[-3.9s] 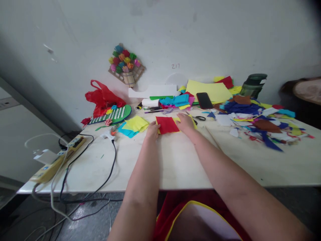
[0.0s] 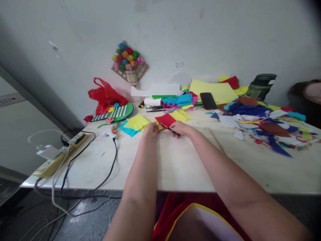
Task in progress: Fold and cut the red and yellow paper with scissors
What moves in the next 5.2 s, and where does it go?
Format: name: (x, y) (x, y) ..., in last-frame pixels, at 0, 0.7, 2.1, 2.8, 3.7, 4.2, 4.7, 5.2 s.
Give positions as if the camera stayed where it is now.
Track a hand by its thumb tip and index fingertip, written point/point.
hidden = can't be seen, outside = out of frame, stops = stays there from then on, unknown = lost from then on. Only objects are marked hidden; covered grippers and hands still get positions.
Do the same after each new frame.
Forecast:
black-handled scissors: (171, 130) (169, 122) (168, 122) (177, 119) (165, 125) (172, 118) (172, 119) (174, 118)
left hand: (171, 127)/(173, 121) (169, 123)/(172, 121) (171, 117)/(172, 120) (174, 118)/(175, 123) unknown
right hand: (175, 133)/(181, 134) (179, 129)/(181, 126) (179, 129)/(181, 127) (184, 118)/(185, 123) (179, 131)/(177, 123) (182, 124)/(182, 118) (182, 126)/(184, 121) (184, 125)/(185, 121)

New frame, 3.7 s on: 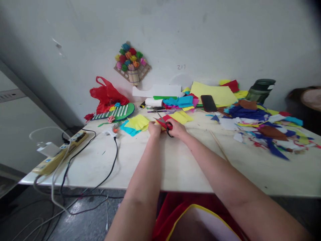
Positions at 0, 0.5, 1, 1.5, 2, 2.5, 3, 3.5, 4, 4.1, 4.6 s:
red and yellow layered paper: (169, 122) (169, 121) (168, 121) (170, 121) (172, 120) (173, 119) (174, 118) (174, 116) (172, 114) (171, 115) (164, 112)
black-handled scissors: (166, 125) (173, 119) (173, 119) (176, 119) (179, 116) (180, 115) (182, 115) (179, 117) (179, 116) (179, 115) (174, 120)
right hand: (180, 132)/(178, 124) (183, 125)/(184, 119) (183, 126)/(185, 122) (185, 126)/(186, 122) (187, 123)/(189, 119) (187, 121)/(190, 118) (190, 120)/(192, 117) (187, 123)/(189, 119) (186, 122)/(189, 118) (186, 121)/(189, 118) (182, 120)/(182, 123)

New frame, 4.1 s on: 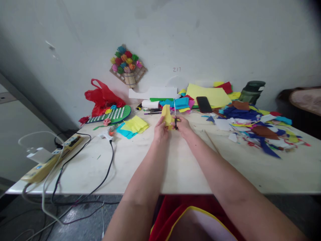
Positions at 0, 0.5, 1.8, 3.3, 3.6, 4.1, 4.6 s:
red and yellow layered paper: (168, 116) (160, 114) (155, 114) stops
black-handled scissors: (176, 117) (170, 122) (164, 127) stops
left hand: (178, 124)/(175, 118) (171, 122)/(166, 115) (169, 122)/(160, 114) (168, 122)/(161, 115) (168, 123)/(161, 115) (169, 123)/(161, 115) (167, 121)/(161, 115)
right hand: (183, 123)/(185, 119) (179, 122)/(179, 125) (170, 126)/(174, 130) stops

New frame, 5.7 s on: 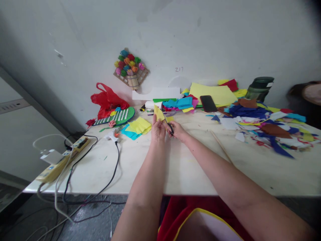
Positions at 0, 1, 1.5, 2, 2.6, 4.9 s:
left hand: (172, 122)/(166, 115) (174, 123)/(169, 115) (174, 122)/(168, 115) (174, 123)/(168, 115) (176, 123)/(170, 115) (179, 123)/(174, 116)
right hand: (175, 126)/(179, 128) (179, 124)/(181, 128) (177, 124)/(181, 127) (180, 123)/(180, 128) (181, 121)/(181, 127) unknown

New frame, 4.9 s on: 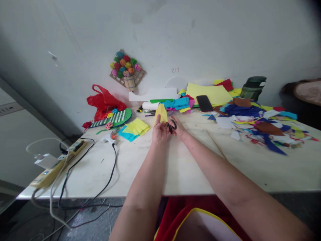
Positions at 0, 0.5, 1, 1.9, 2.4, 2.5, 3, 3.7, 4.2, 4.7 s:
black-handled scissors: hidden (172, 124) (172, 123) (172, 123) (172, 123) (172, 122) (173, 122) (175, 122) (187, 118) (187, 119)

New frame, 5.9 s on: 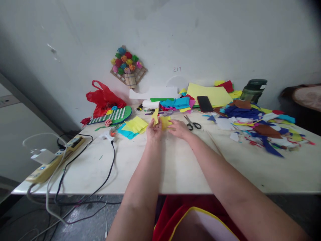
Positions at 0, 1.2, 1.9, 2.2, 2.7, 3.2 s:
red and yellow layered paper: (161, 120) (167, 122) (169, 123) (169, 124) (173, 121) (174, 123)
left hand: (167, 123)/(166, 121) (170, 125)/(172, 124) (170, 130)/(168, 127) (169, 131)/(167, 127) (172, 132)/(171, 127) (171, 129)/(168, 125)
right hand: (182, 131)/(181, 130) (191, 122)/(192, 123) (197, 126)/(199, 124) (199, 124)/(201, 125) (203, 124)/(202, 122) (206, 124)/(204, 123)

